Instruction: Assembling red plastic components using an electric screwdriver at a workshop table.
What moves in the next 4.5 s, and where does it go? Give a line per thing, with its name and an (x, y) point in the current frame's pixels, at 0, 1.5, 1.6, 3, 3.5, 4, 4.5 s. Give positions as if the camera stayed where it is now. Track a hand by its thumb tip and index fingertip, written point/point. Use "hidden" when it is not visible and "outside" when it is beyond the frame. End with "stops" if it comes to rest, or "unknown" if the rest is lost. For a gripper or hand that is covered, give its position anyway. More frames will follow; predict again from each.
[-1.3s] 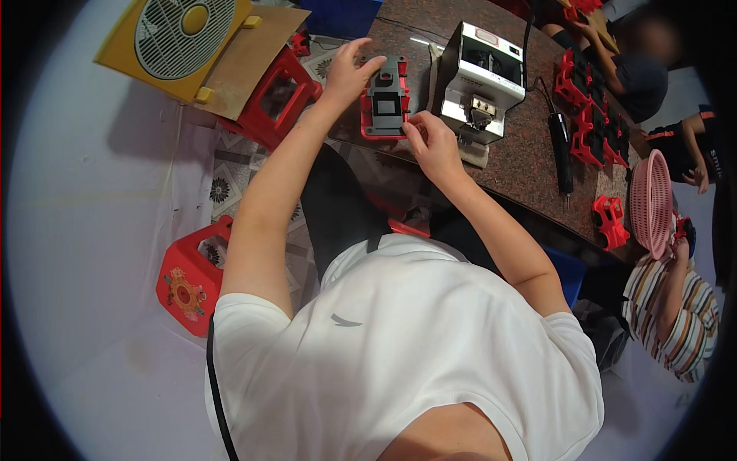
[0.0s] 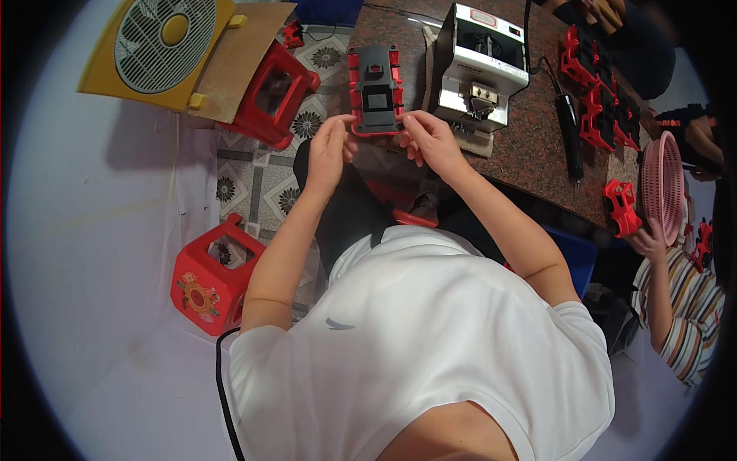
black electric screwdriver: (569, 136) (596, 157) (590, 154) (640, 125) (627, 126) (612, 143) (629, 170)
red and black plastic toy chassis: (375, 91) (351, 84) (352, 82) hidden hidden hidden (407, 25)
red and black plastic toy chassis: (598, 119) (598, 119) (598, 119) (598, 119) (598, 119) (598, 119) (546, 121)
left hand: (340, 120)/(352, 119) (355, 36)/(351, 38) (352, 30)/(347, 30) (594, 78)/(592, 62) (579, 86)/(576, 61) (550, 93)/(558, 66) (541, 172)/(560, 164)
right hand: (406, 115)/(397, 120) (556, 110)/(563, 113) (560, 118)/(568, 121) (624, 125)/(634, 128) (609, 128)/(615, 132) (593, 140)/(600, 145) (620, 143)/(622, 151)

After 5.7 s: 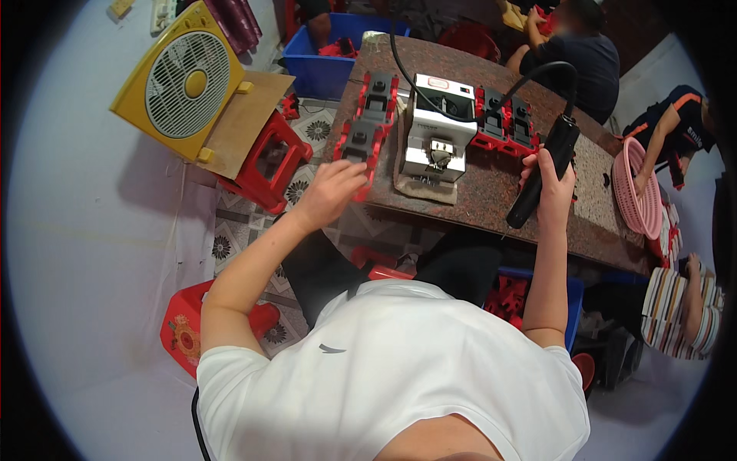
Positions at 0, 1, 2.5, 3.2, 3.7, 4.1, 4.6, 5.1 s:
black electric screwdriver: (545, 171) (495, 145) (442, 125) (471, 118) (448, 126) (415, 132) (398, 134) (475, 117)
red and black plastic toy chassis: (358, 150) (362, 161) (371, 164) (373, 163) (374, 163) (370, 161) (367, 157) (375, 162)
left hand: (352, 189)/(364, 177) (372, 148)/(354, 134) stops
right hand: (545, 146)/(540, 154) (498, 127)/(492, 126) (421, 127)/(437, 103) (473, 110)/(475, 89) (473, 112)/(449, 90) (407, 155)/(398, 111) (368, 163)/(379, 118) (475, 122)/(479, 104)

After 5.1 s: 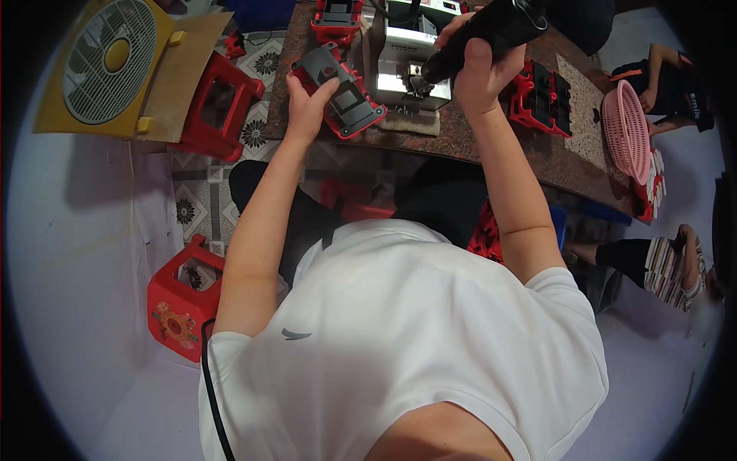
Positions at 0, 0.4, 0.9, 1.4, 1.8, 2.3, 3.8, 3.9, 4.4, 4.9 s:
black electric screwdriver: (481, 39) (460, 31) outside outside outside outside outside outside outside outside
right hand: (483, 46)/(486, 23) (458, 8)/(454, 3) outside outside outside outside outside outside outside outside

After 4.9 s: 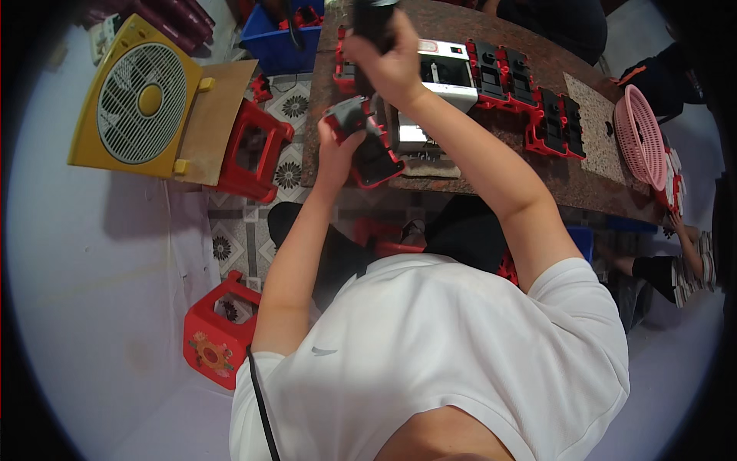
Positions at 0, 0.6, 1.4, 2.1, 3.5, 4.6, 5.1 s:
black electric screwdriver: (371, 32) (468, 85) (333, 40) (338, 43) (490, 93) (435, 90) (454, 100)
red and black plastic toy chassis: (347, 60) (347, 60) (347, 60) (347, 60) (347, 60) (333, 136) (335, 134)
red and black plastic toy chassis: (364, 141) (359, 142) (363, 144) (362, 148) (286, 71) hidden hidden
left hand: (360, 131)/(337, 111) (355, 132)/(337, 115) (361, 135)/(336, 113) (361, 133)/(331, 112) (277, 77)/(288, 63) (332, 131)/(303, 119) (333, 129)/(309, 120)
right hand: (337, 43)/(358, 22) (437, 86)/(451, 67) (309, 34)/(322, 27) (328, 36)/(338, 22) (455, 99)/(476, 75) (438, 101)/(419, 58) (462, 115)/(438, 68)

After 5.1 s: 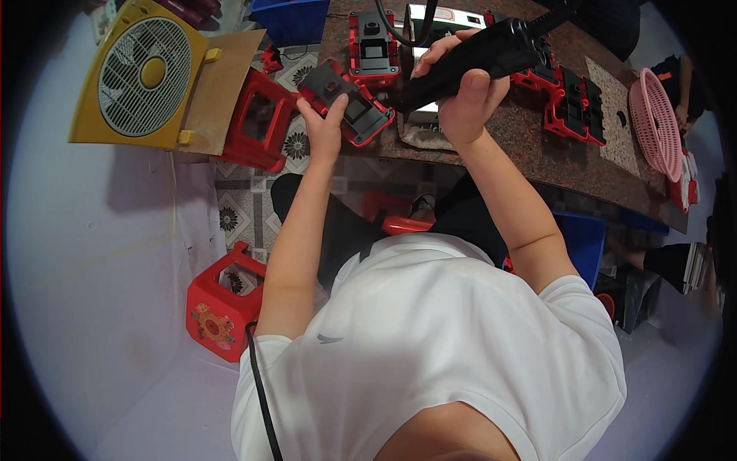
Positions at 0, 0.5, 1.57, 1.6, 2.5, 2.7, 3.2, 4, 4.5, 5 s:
black electric screwdriver: (470, 62) (424, 50) (428, 48) (428, 49) (369, 44) (343, 49) (400, 56) (454, 61) (380, 70) (436, 64)
right hand: (479, 76)/(453, 30) (391, 67)/(400, 27) (389, 52)/(409, 32) (387, 53)/(407, 32) (339, 64)/(357, 27) (321, 70)/(335, 31) (405, 51)/(399, 17) (475, 37)/(438, 16) (334, 98)/(350, 49) (463, 81)/(436, 38)

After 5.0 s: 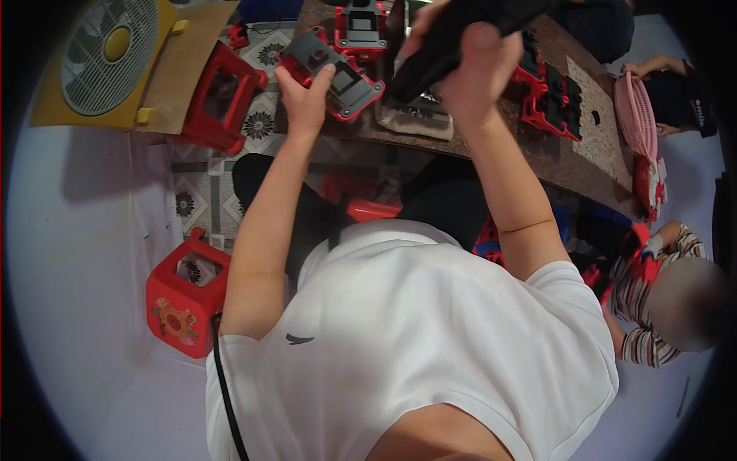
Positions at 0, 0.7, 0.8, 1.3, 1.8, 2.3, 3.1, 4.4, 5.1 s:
black electric screwdriver: (455, 40) (424, 4) outside outside outside (511, 37) outside (494, 44) outside
right hand: (483, 62)/(458, 14) outside outside outside outside (507, 36)/(495, 7) outside (495, 55)/(475, 18) outside

